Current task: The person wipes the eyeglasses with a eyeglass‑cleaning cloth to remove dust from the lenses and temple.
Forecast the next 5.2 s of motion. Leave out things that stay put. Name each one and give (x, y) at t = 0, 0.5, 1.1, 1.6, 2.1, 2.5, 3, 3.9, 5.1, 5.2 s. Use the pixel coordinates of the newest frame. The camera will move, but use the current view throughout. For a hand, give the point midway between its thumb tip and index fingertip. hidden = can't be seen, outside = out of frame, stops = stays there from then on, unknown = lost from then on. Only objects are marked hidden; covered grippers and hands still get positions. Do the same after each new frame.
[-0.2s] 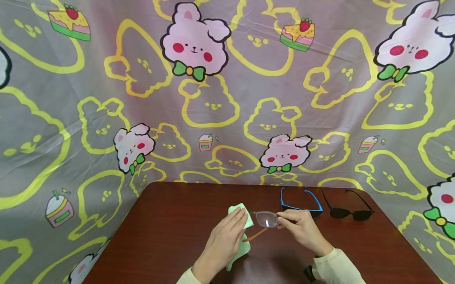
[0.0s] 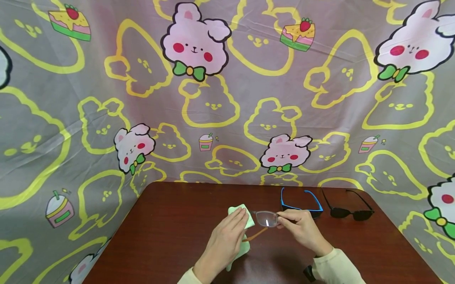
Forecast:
clear eyeglasses with orange temples: (256, 219) (256, 219) (257, 219) (260, 219) (264, 220) (265, 219) (267, 219) (273, 221) stops
light green cleaning cloth: (240, 229) (240, 219) (239, 217) (239, 218) (242, 219) (242, 219) (245, 221) (250, 223) stops
left hand: (248, 223) (249, 222) (251, 220) (256, 224) (261, 226) (260, 227) (264, 228) (270, 233) stops

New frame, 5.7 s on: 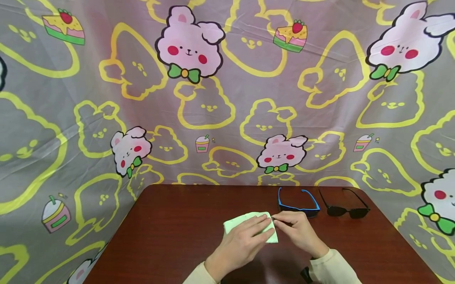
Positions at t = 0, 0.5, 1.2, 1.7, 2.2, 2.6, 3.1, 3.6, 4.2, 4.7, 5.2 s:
clear eyeglasses with orange temples: (273, 219) (271, 219) (259, 222) (258, 223) (258, 224) (258, 222) (258, 223) (256, 223) (256, 220) (258, 219) (260, 221)
light green cleaning cloth: (250, 224) (248, 224) (239, 228) (233, 244) (231, 241) (231, 241) (231, 241) (231, 240) (230, 237) (230, 235) (228, 239)
left hand: (271, 236) (267, 239) (249, 224) (238, 216) (231, 215) (232, 216) (234, 214) (233, 214) (232, 213) (235, 217) (238, 221)
right hand: (270, 222) (271, 221) (278, 220) (280, 219) (281, 221) (282, 220) (280, 221) (279, 221) (279, 220) (280, 220) (277, 226)

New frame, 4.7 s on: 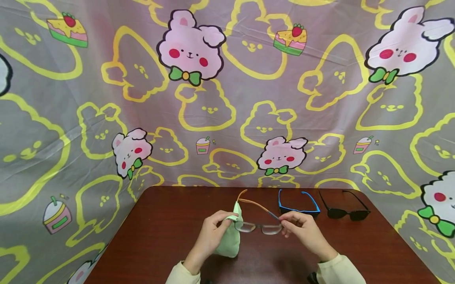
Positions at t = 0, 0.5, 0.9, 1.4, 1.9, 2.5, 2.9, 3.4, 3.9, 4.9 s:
light green cleaning cloth: (230, 237) (228, 240) (227, 240) (228, 240) (233, 237) (235, 232) (235, 237) (237, 242) (236, 245) (234, 241)
right hand: (281, 222) (278, 228) (280, 225) (282, 224) (282, 226) (281, 224) (282, 224) (281, 227) (280, 231) (277, 231)

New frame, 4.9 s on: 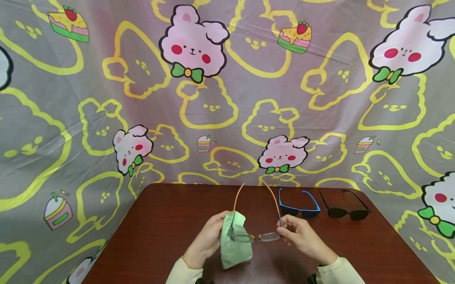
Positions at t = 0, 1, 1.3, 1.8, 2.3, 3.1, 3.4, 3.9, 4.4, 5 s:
clear eyeglasses with orange temples: (256, 226) (255, 230) (254, 232) (254, 238) (254, 239) (253, 239) (253, 239) (255, 235) (257, 227) (260, 214)
light green cleaning cloth: (235, 240) (235, 235) (235, 234) (232, 228) (226, 221) (223, 223) (222, 224) (220, 220) (217, 229) (226, 217)
left hand: (235, 218) (235, 211) (234, 210) (229, 204) (228, 201) (226, 200) (223, 198) (217, 199) (217, 202) (227, 211)
right hand: (278, 230) (277, 237) (277, 238) (277, 241) (275, 242) (274, 243) (274, 242) (276, 241) (278, 234) (280, 225)

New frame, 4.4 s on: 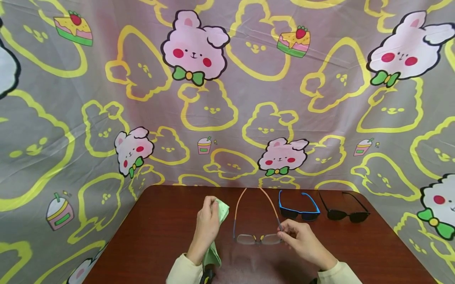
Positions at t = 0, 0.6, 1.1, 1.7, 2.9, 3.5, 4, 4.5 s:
clear eyeglasses with orange temples: (257, 228) (260, 215) stops
light green cleaning cloth: (217, 230) (226, 218) (230, 216) (238, 219) (238, 235) (242, 235) (242, 228) (241, 226)
left hand: (217, 203) (227, 212) (232, 215) (238, 221) (245, 223) (249, 225) (247, 223) (244, 220)
right hand: (278, 235) (280, 226) (278, 225) (278, 224) (279, 223) (280, 225) stops

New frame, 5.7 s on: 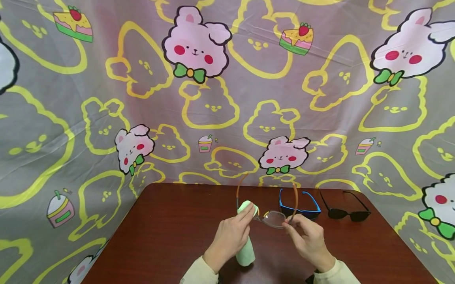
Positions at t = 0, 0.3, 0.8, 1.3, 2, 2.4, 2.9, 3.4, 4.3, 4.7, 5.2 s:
light green cleaning cloth: (246, 235) (246, 236) (246, 239) (244, 230) (244, 242) (249, 246) (251, 244) (252, 246) (255, 242) (256, 247) (254, 247)
left hand: (252, 217) (252, 219) (252, 223) (251, 222) (248, 221) (257, 227) (260, 228) stops

